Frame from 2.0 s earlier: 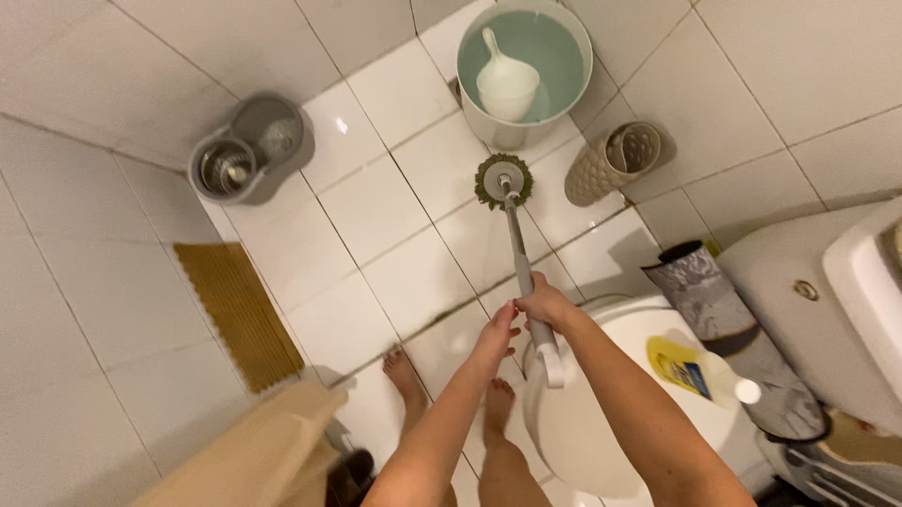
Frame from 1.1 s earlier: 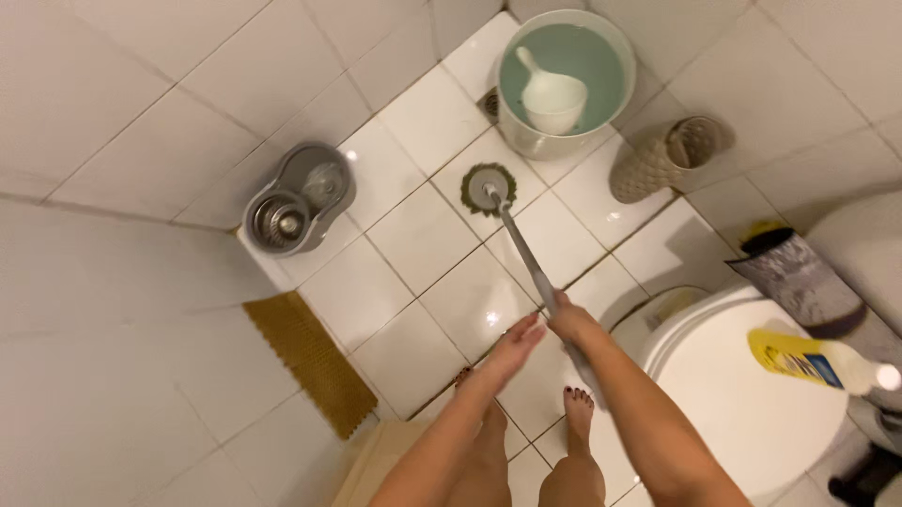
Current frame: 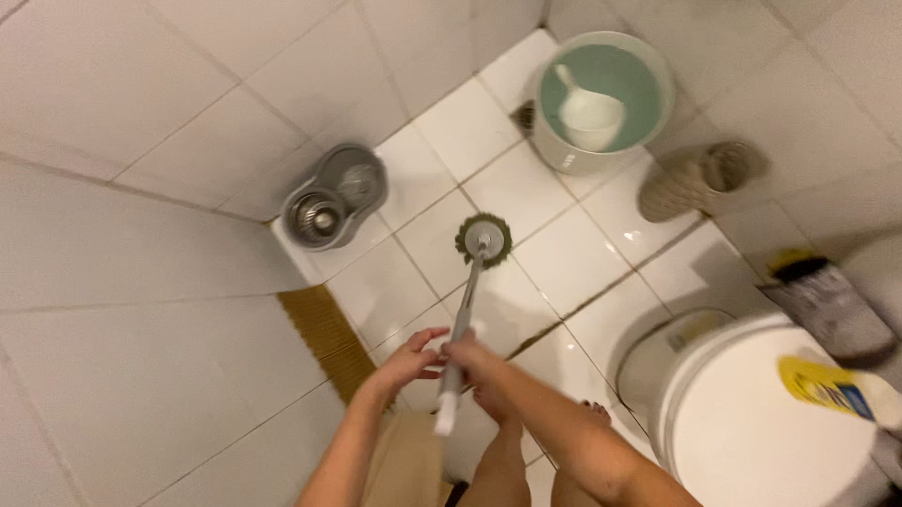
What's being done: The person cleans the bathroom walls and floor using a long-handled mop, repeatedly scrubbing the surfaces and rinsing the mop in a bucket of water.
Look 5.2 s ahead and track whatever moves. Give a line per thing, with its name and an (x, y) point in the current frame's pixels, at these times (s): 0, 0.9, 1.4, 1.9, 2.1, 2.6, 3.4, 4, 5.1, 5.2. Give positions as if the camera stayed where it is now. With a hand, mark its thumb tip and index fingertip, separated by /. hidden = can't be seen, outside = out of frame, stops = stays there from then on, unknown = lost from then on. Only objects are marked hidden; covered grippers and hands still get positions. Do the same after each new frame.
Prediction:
long-handled grey spin mop with green head: (465, 310) (406, 308) (447, 208) (457, 137) (491, 93) (496, 63) (483, 56) (465, 66) (480, 181) (482, 170)
left hand: (439, 355)/(450, 338) (427, 323)/(438, 330) (471, 221)/(478, 229) (488, 159)/(480, 167) (517, 125)/(503, 137) (474, 88)/(477, 108) (452, 95)/(458, 80) (431, 120)/(432, 127) (480, 210)/(479, 208) (468, 197)/(468, 202)
right hand: (437, 350)/(461, 335) (429, 361)/(427, 336) (482, 227)/(480, 217) (496, 156)/(493, 147) (521, 115)/(523, 114) (475, 95)/(491, 93) (467, 90)/(492, 90) (436, 110)/(467, 106) (473, 206)/(479, 206) (474, 187)/(483, 189)

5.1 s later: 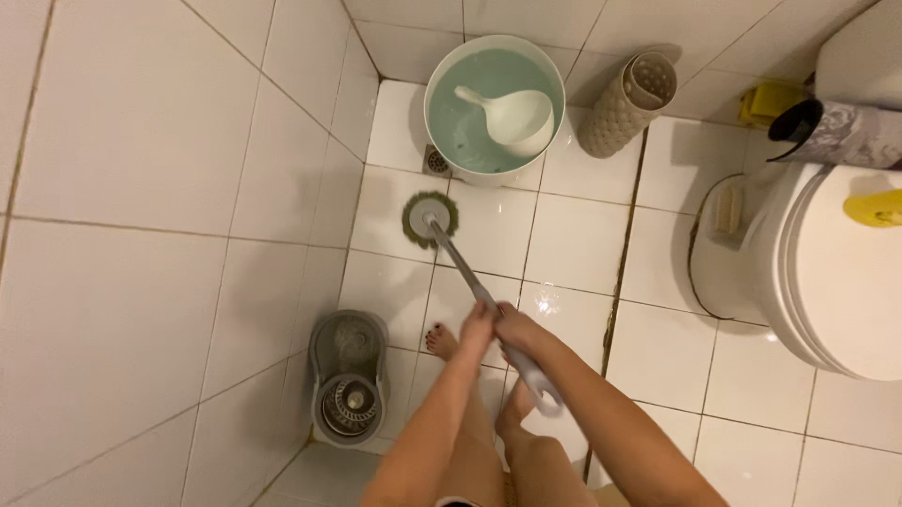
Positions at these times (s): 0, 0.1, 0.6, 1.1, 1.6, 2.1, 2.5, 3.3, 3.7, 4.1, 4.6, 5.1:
long-handled grey spin mop with green head: (472, 282) (465, 272) (540, 310) (533, 339) (623, 320) (627, 268) (668, 285) (641, 253) (745, 333) (727, 391) (739, 294) (720, 195)
left hand: (494, 306)/(487, 297) (473, 302)/(472, 299) (484, 348)/(482, 338) (530, 361)/(523, 351) (582, 358)/(570, 343) (585, 312)/(575, 303) (602, 290)/(593, 280) (588, 301)/(592, 281) (664, 369)/(703, 314) (681, 428)/(717, 406) (655, 327)/(691, 300) (695, 236)/(719, 214)
right hand: (492, 321)/(493, 308) (479, 305)/(483, 291) (564, 358)/(565, 327) (532, 397)/(544, 356) (640, 357)/(631, 325) (628, 316)/(631, 295) (686, 343)/(680, 326) (622, 289)/(631, 278) (751, 400)/(728, 374) (734, 476)/(730, 448) (721, 343)/(717, 323) (693, 225)/(696, 227)

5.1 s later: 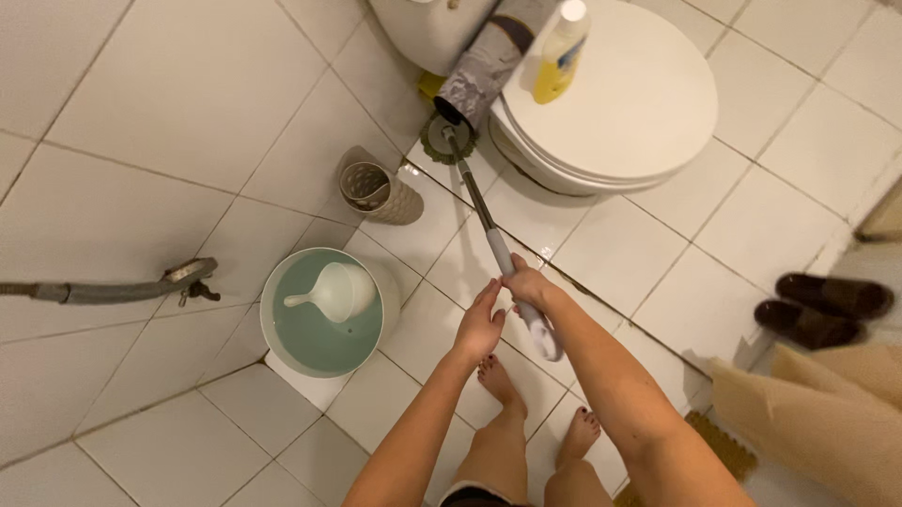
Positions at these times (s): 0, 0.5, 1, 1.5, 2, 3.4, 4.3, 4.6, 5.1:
long-handled grey spin mop with green head: (492, 234) (587, 266) (658, 285) (668, 172) (696, 279) (645, 378) (534, 309) (465, 260) (508, 270)
left hand: (502, 309)/(497, 272) (583, 316)/(587, 284) (652, 338)/(658, 325) (657, 266)/(650, 243) (650, 372)/(649, 340) (621, 401)/(641, 373) (525, 320)/(536, 313) (459, 267)/(466, 258) (500, 283)/(522, 266)
right hand: (502, 280)/(512, 255) (614, 317)/(619, 290) (668, 339)/(668, 340) (643, 219)/(662, 206) (649, 311)/(664, 306) (674, 454)/(660, 430) (494, 332)/(510, 322) (444, 293)/(459, 279) (513, 361)/(537, 312)

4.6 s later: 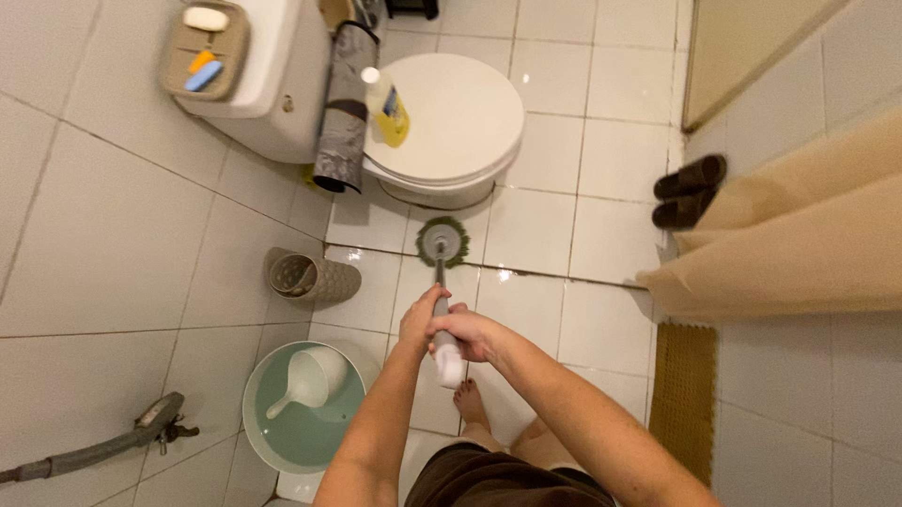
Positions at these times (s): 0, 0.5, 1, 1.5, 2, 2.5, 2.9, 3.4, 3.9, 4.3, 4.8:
long-handled grey spin mop with green head: (441, 299) (488, 289) (571, 269) (552, 246) (542, 254) (596, 234) (606, 224) (602, 233) (625, 213) (635, 185) (610, 174)
left hand: (443, 310)/(445, 299) (495, 307)/(504, 282) (586, 272)/(588, 282) (549, 252)/(552, 256) (532, 258)/(535, 265) (584, 239)/(586, 244) (607, 229)/(612, 241) (596, 240)/(600, 245) (623, 219)/(629, 221) (623, 190)/(624, 193) (600, 181)/(605, 187)
right hand: (432, 332)/(442, 316) (530, 360)/(527, 306) (734, 352)/(673, 312) (654, 328)/(631, 284) (637, 323)/(621, 285) (701, 313)/(679, 274) (691, 274)/(682, 248) (673, 280)/(667, 246) (724, 225)/(714, 202) (739, 191)/(725, 164) (681, 189)/(680, 165)

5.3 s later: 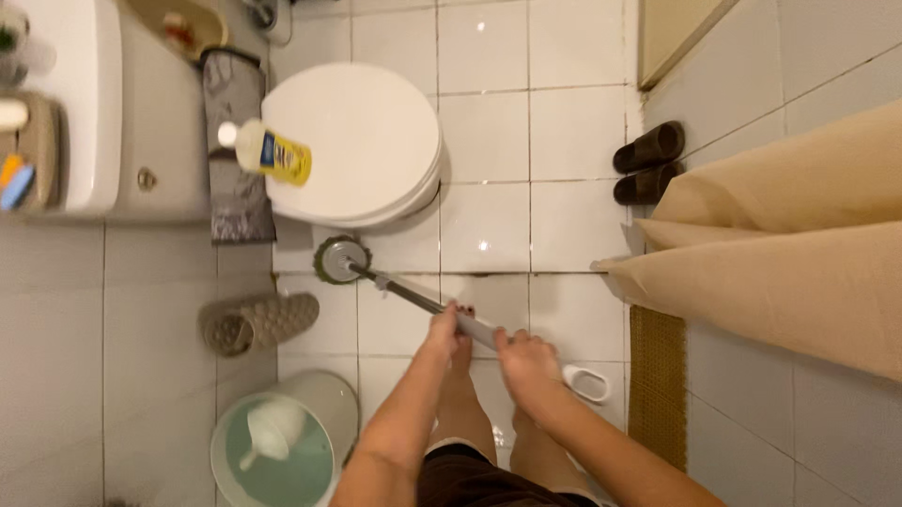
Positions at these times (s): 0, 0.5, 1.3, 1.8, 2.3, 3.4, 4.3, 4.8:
long-handled grey spin mop with green head: (443, 311) (479, 321) (346, 378) (366, 381) (476, 441) (444, 422) outside outside
left hand: (454, 295)/(463, 302) (491, 313)/(498, 313) (399, 421)/(383, 401) (395, 444)/(377, 435) (512, 401)/(487, 406) (478, 391)/(458, 388) outside outside
right hand: (525, 369)/(511, 332) (561, 390)/(534, 349) (394, 380)/(378, 368) (412, 380)/(389, 370) (526, 429)/(497, 426) (497, 439)/(473, 408) outside outside

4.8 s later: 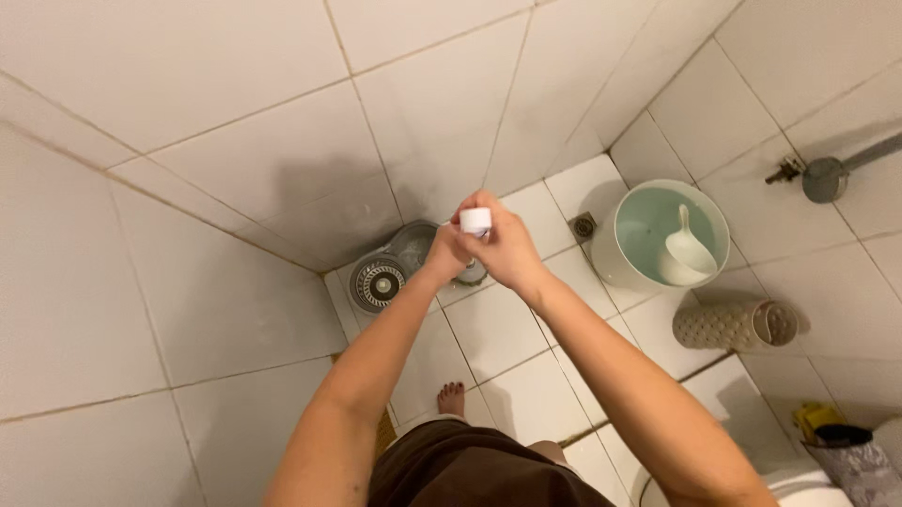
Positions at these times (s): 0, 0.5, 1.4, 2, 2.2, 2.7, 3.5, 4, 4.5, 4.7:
long-handled grey spin mop with green head: (472, 251) (421, 202) (390, 237) (384, 250) (389, 264) (399, 295) (380, 255) (416, 262) (373, 253) (378, 272)
left hand: (484, 234)/(484, 228) (464, 195)/(450, 198) (415, 236)/(407, 238) (395, 238)/(391, 236) (404, 251)/(400, 257) (421, 298)/(416, 297) (362, 204)/(349, 180) (429, 251)/(432, 245) (365, 216)/(364, 220) (364, 234)/(365, 240)
right hand: (454, 232)/(461, 219) (386, 152)/(395, 130) (355, 221)/(355, 204) (351, 242)/(349, 232) (342, 256)/(353, 244) (385, 321)/(389, 313) (366, 260)/(354, 231) (436, 285)/(436, 287) (350, 269)/(345, 227) (368, 287)/(356, 270)

